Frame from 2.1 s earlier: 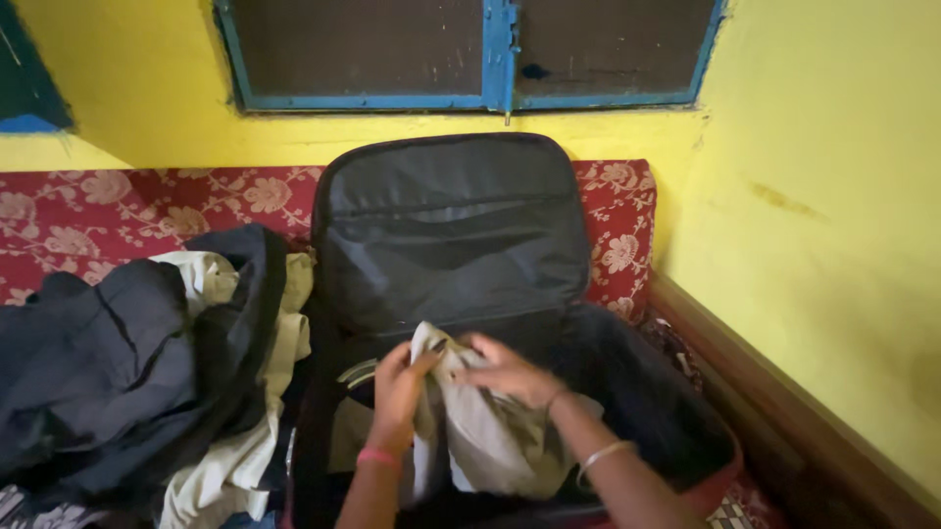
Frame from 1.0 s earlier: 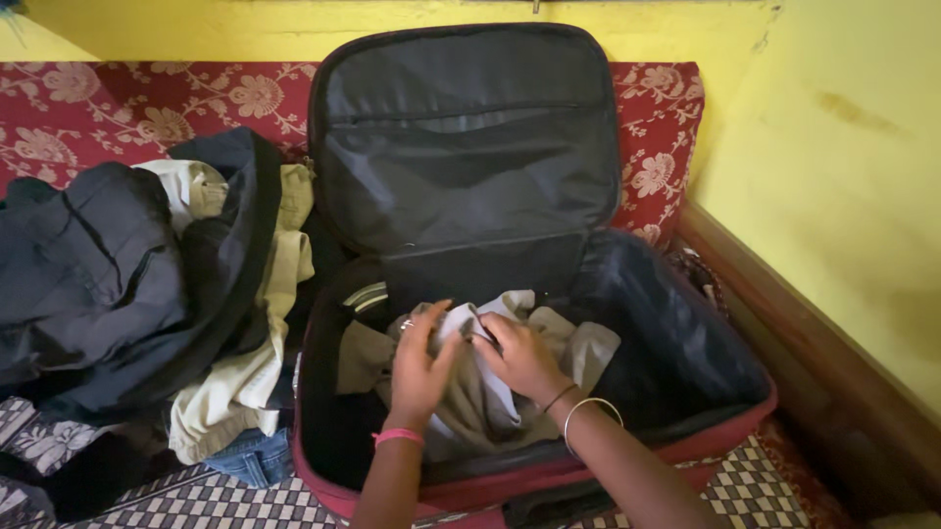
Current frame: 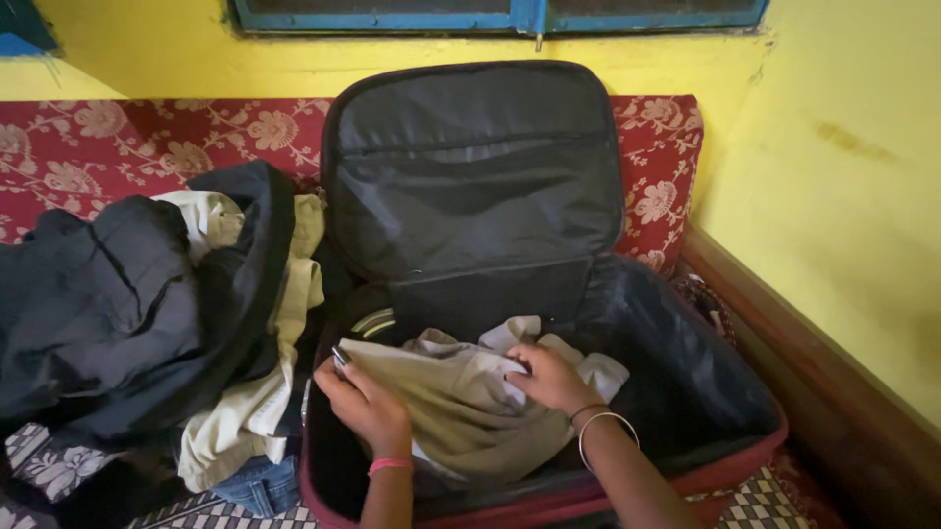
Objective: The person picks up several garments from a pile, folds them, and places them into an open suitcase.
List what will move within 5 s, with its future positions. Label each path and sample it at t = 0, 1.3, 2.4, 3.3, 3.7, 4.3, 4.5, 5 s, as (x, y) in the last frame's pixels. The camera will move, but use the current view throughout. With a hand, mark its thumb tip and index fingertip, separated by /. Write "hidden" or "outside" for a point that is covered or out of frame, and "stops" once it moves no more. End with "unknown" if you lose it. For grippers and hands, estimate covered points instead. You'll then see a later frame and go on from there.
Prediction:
light grey shirt: (463, 404) (557, 139) (449, 253) (495, 306) (536, 234) (558, 162) (583, 171) (553, 202)
left hand: (344, 363)/(341, 355) outside outside/(441, 21) (441, 249)/(454, 253) (428, 195)/(429, 213) (515, 289)/(477, 254) (504, 321)/(499, 312) (366, 241)/(357, 244)
right hand: (507, 375)/(508, 359) outside (471, 13)/outside (474, 170)/(505, 149) (547, 25)/outside outside outside outside

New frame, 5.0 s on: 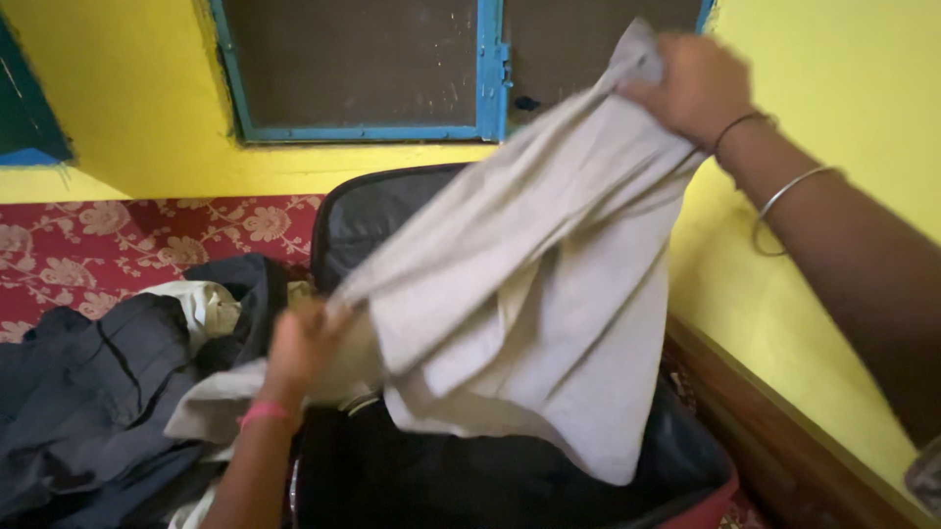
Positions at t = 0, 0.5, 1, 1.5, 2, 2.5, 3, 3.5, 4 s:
light grey shirt: (507, 279) (522, 394) (468, 383) (421, 264) (450, 264) (350, 392) (325, 395) (384, 332) (433, 463)
left hand: (348, 315)/(339, 318) (465, 344)/(455, 328) (456, 233)/(423, 252) (418, 58)/(433, 70) (300, 87)/(315, 95) (196, 215)/(234, 204) (128, 236)/(184, 246) (143, 259)/(191, 287) (419, 387)/(415, 380)
right hand: (618, 87)/(653, 57) (482, 285)/(508, 271) (480, 282)/(453, 257) (469, 269)/(464, 206) (512, 253)/(542, 213) outside/(451, 513) (396, 525)/(404, 511) (523, 236)/(520, 230) (438, 383)/(416, 356)

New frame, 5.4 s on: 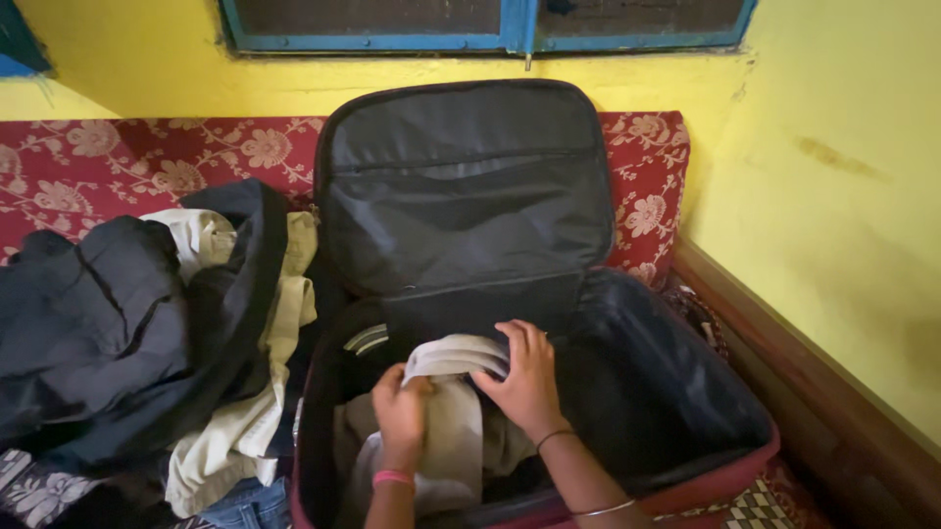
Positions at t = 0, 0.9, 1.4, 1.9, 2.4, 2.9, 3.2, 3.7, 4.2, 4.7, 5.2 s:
light grey shirt: (448, 419) (473, 405) (446, 417) (450, 413) (463, 414) (452, 427) (451, 413) (434, 410) (447, 435) (455, 437) (456, 439)
left hand: (424, 379)/(427, 374) (470, 402)/(457, 333) (396, 376)/(400, 352) (399, 379)/(409, 348) (418, 371)/(371, 338) (447, 374)/(446, 356) (405, 368)/(400, 356) (393, 368)/(387, 357) (453, 380)/(456, 374) (460, 381)/(464, 367) (461, 387)/(465, 369)
right hand: (479, 371)/(500, 325) (520, 352)/(516, 340) (482, 365)/(498, 338) (495, 386)/(495, 370) (525, 348)/(521, 339) (484, 377)/(479, 366) (507, 358)/(501, 343) (470, 401)/(457, 390) (459, 409)/(460, 397) (478, 385)/(479, 372) (481, 379)/(479, 369)

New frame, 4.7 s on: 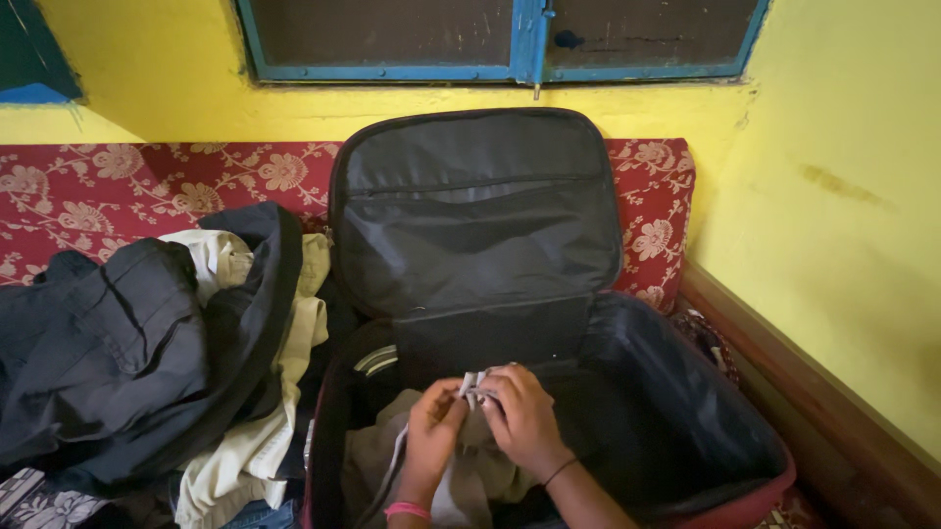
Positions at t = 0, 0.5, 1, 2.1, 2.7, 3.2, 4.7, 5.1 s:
left hand: (464, 399)/(468, 386) (465, 405)/(469, 387) (464, 409)/(471, 395) (463, 396)/(468, 405) (453, 392)/(461, 397) (454, 394)/(461, 392) (453, 393)/(453, 386) (464, 398)/(460, 390)
right hand: (482, 403)/(483, 390) (485, 397)/(482, 387) (476, 405)/(474, 394) (483, 402)/(483, 388) (493, 386)/(491, 375) (488, 395)/(487, 383) (483, 398)/(488, 387) (493, 395)/(493, 382)

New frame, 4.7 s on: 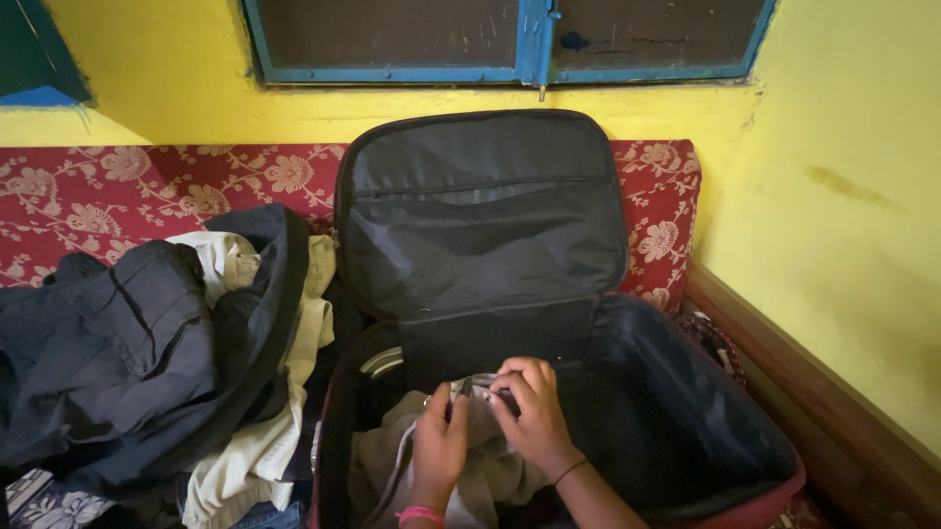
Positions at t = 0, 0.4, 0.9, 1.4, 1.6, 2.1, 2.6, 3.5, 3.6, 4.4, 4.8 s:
light grey shirt: (470, 458) (472, 463) (471, 460) (466, 464) (478, 436) (528, 276) (551, 366) (548, 382) (532, 368) (523, 263) (571, 257)
left hand: (461, 396)/(461, 388) (472, 400)/(468, 393) (468, 399)/(466, 391) (449, 395)/(444, 380) (452, 410)/(431, 371) (503, 429)/(455, 377) (526, 365)/(508, 310) (550, 313)/(561, 295) (539, 302)/(545, 287) (516, 260)/(516, 226) (505, 407)/(508, 381)
right hand: (491, 400)/(497, 389) (501, 397)/(502, 385) (498, 395)/(499, 385) (485, 412)/(491, 395) (517, 345)/(521, 328) (627, 64)/(639, 34) (617, 182)/(582, 194) (588, 267)/(570, 257) (598, 250)/(576, 241) outside outside

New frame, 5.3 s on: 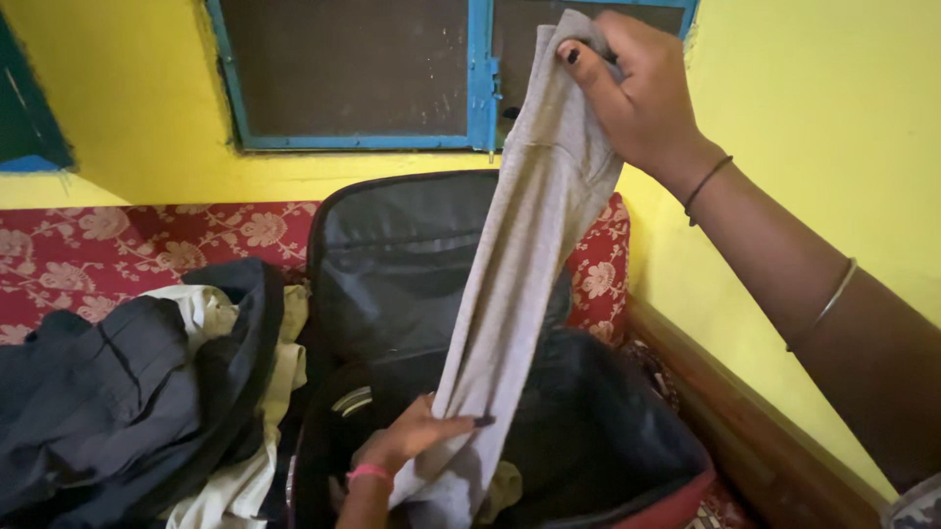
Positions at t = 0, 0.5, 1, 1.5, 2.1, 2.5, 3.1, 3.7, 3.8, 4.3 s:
light grey shirt: (507, 287) (389, 192) (523, 342) (530, 343) (521, 323) (537, 342) (530, 286) (444, 321) (433, 312) (407, 320)
left hand: (472, 426)/(472, 411) (285, 227)/(269, 208) (414, 504)/(417, 436) (470, 510)/(454, 462) (433, 458)/(415, 443) (486, 496)/(496, 474) (388, 349)/(370, 342) (410, 194)/(413, 199) (426, 160)/(434, 174) (428, 151)/(422, 173)
right hand: (566, 51)/(601, 66) (765, 20)/(753, 33) (660, 97)/(657, 119) (656, 65)/(659, 92) (662, 21)/(673, 41) (658, 36)/(675, 58) (813, 35)/(819, 38) (644, 136)/(653, 136) (559, 195)/(555, 197) (435, 221)/(423, 199)

